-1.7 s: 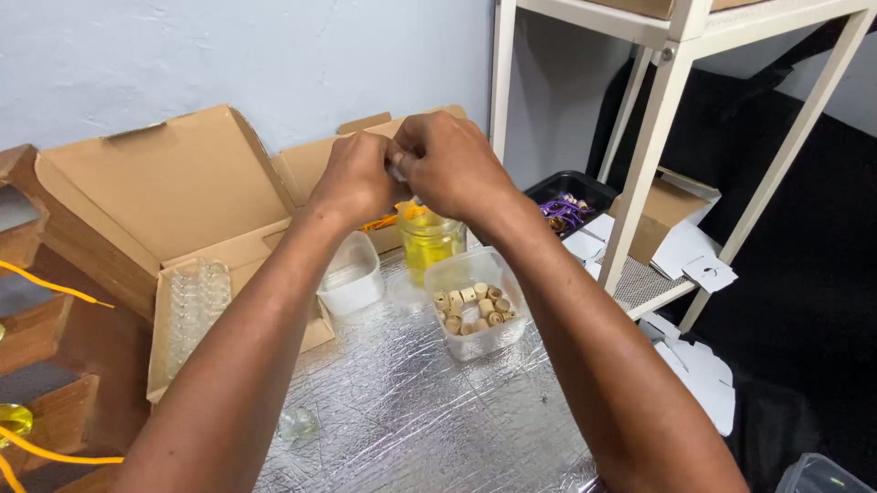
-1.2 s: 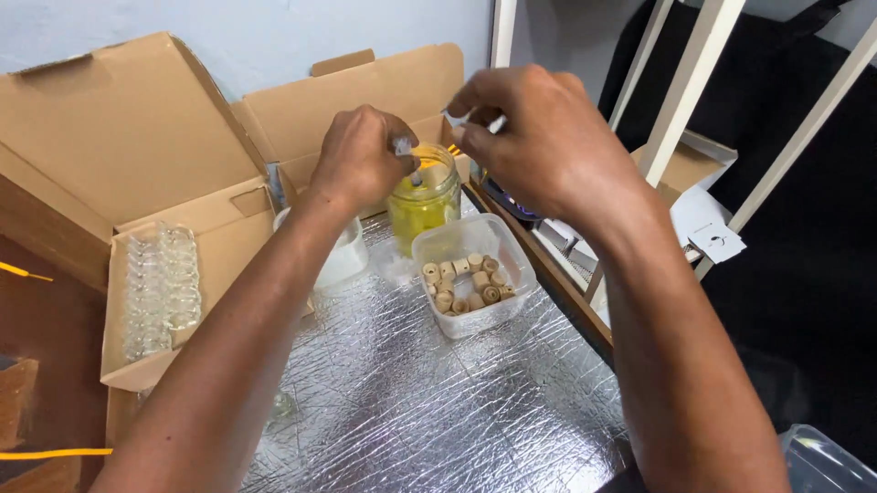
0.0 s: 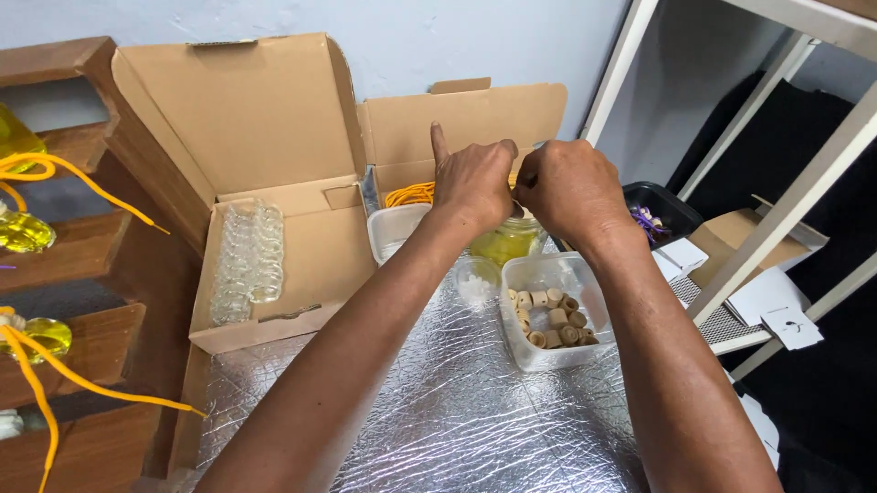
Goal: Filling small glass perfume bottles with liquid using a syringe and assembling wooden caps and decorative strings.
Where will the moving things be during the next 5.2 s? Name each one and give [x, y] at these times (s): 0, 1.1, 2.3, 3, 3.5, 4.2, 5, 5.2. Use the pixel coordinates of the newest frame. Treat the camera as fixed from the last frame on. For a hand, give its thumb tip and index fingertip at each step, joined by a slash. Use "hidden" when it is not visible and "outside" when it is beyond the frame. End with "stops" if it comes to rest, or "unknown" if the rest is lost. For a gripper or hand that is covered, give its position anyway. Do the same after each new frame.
clear plastic syringe: hidden hidden [520, 181] [524, 176] [529, 182] [552, 162] [478, 160] [403, 232]
small glass perfume bottle: [338, 404] [338, 404] [338, 404] [338, 404] [338, 404] [338, 404] [345, 391] [356, 389]
left hand: [492, 188]/[512, 168] [511, 191]/[515, 194] [498, 192]/[513, 188] [498, 194]/[520, 187] [506, 191]/[522, 177] [363, 307]/[360, 258] [358, 407]/[342, 376] [367, 407]/[360, 373]
right hand: [525, 192]/[522, 181] [536, 191]/[543, 192] [541, 189]/[536, 188] [545, 170]/[545, 172] [540, 177]/[542, 165] [574, 132]/[572, 125] [513, 100]/[512, 99] [428, 181]/[427, 172]

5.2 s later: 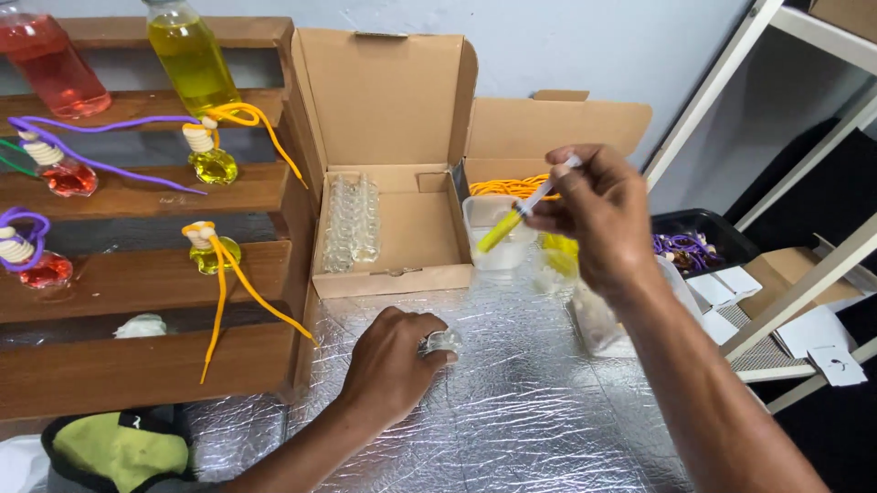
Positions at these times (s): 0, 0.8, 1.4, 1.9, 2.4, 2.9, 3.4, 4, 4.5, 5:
clear plastic syringe: [522, 210] [488, 271] [483, 277] [480, 280] [471, 279] [464, 278] stops
left hand: [454, 360]/[448, 331] [442, 345]/[443, 323] [441, 343]/[442, 321] [441, 343]/[443, 320] [441, 342]/[442, 320] [439, 343]/[441, 322] [453, 344]/[440, 314] stops
right hand: [555, 168]/[552, 160] [520, 240]/[513, 217] [508, 248]/[500, 223] [504, 252]/[497, 225] [483, 269]/[500, 210] [468, 281]/[485, 218] [456, 288]/[476, 220] stops

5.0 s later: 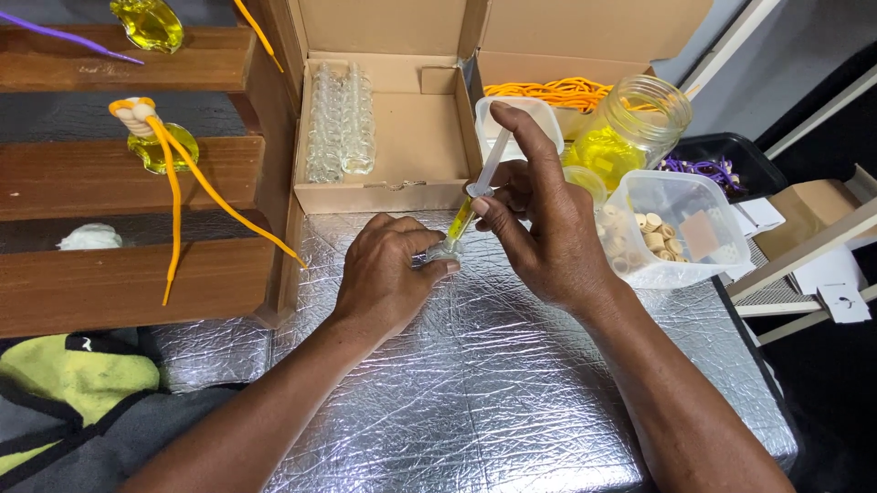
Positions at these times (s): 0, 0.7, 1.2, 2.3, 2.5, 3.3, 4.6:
right hand: [476, 199]/[500, 113] [474, 201]/[500, 114] [473, 200]/[498, 115] [474, 199]/[493, 117] [474, 199]/[493, 119] [473, 205]/[493, 124] [467, 202]/[483, 133]

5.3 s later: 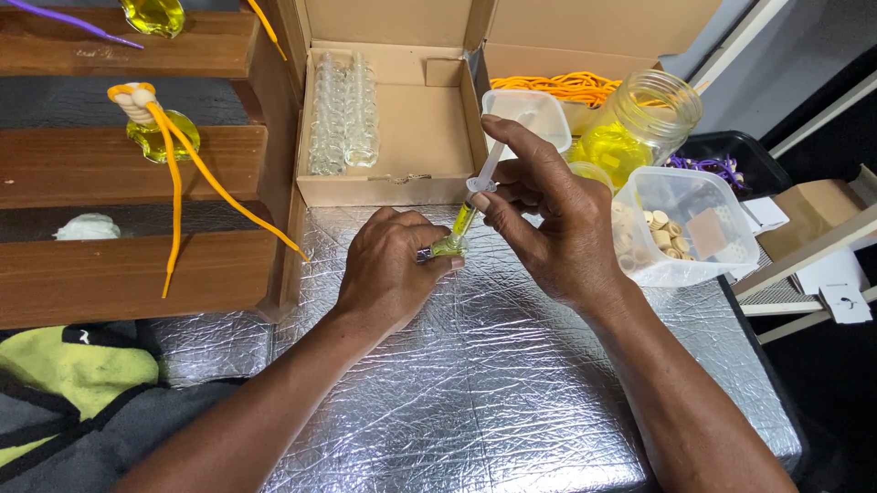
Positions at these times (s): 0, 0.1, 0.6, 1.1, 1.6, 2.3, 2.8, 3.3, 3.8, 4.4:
right hand: [476, 197]/[494, 128] [476, 197]/[494, 128] [476, 195]/[492, 132] [474, 196]/[486, 136] [473, 198]/[484, 137] [472, 199]/[480, 142] [472, 198]/[479, 141] [472, 198]/[477, 147] [472, 198]/[478, 145] [473, 196]/[474, 152]

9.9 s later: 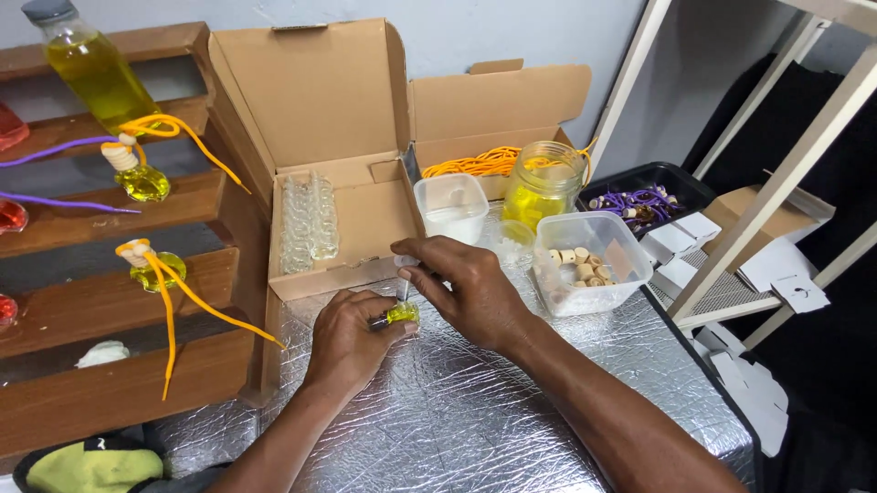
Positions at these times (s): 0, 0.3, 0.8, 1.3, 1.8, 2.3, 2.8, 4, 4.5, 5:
clear plastic syringe: [404, 281] [410, 264] [509, 157] [573, 81] [583, 129] [546, 154] hidden hidden [560, 150] [574, 132]
left hand: [408, 329]/[401, 308] [407, 327]/[403, 306] [415, 332]/[402, 298] [398, 294]/[385, 266] [524, 200]/[520, 180] [547, 172]/[551, 168] [561, 174]/[560, 168] [529, 174]/[523, 167] [566, 156]/[546, 168] [563, 129]/[565, 131]
right hand: [406, 266]/[393, 245] [411, 254]/[405, 231] [525, 145]/[539, 120] [582, 52]/[589, 51] [589, 114]/[593, 116] [557, 153]/[548, 146] [560, 155]/[559, 152] [549, 164]/[558, 150] [592, 129]/[573, 126] [610, 106]/[597, 107]

